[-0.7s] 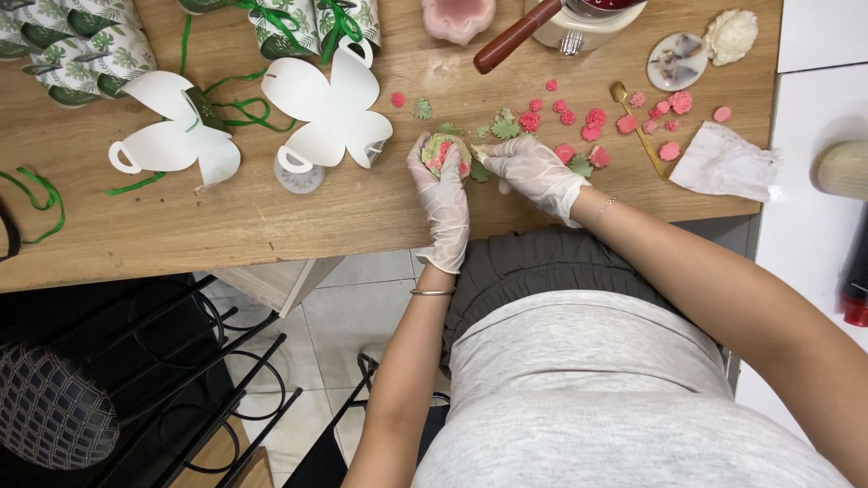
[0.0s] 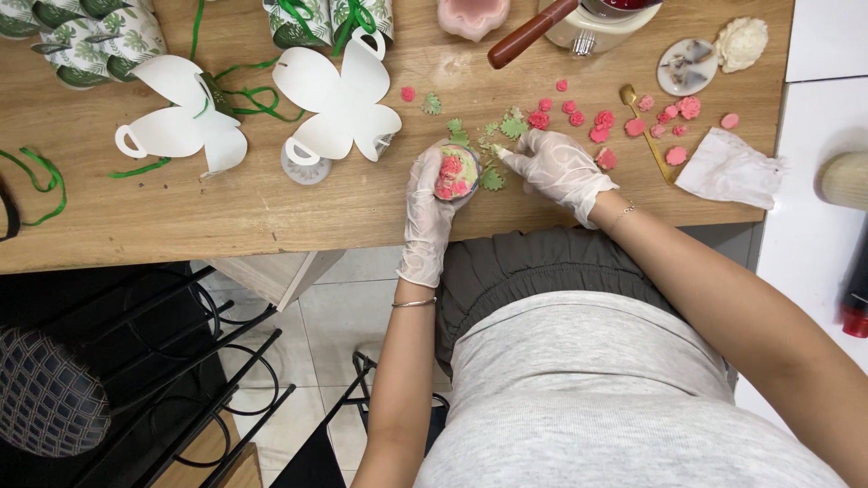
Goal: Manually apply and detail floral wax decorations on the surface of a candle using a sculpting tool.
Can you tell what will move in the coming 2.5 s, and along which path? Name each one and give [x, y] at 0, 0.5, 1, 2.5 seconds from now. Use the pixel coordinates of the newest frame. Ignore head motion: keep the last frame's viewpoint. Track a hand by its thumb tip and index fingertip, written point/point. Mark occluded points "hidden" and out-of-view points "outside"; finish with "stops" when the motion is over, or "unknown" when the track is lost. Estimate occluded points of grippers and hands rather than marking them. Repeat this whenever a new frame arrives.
round candle with pink and green wax flowers: [454, 172] [469, 170] [478, 172] [488, 193]
left hand: [431, 153]/[443, 141] [464, 158]/[464, 140] [470, 161]/[471, 145] [499, 183]/[499, 168]
right hand: [504, 156]/[520, 164] [497, 160]/[501, 162] [497, 164]/[503, 161] [504, 175]/[500, 160]

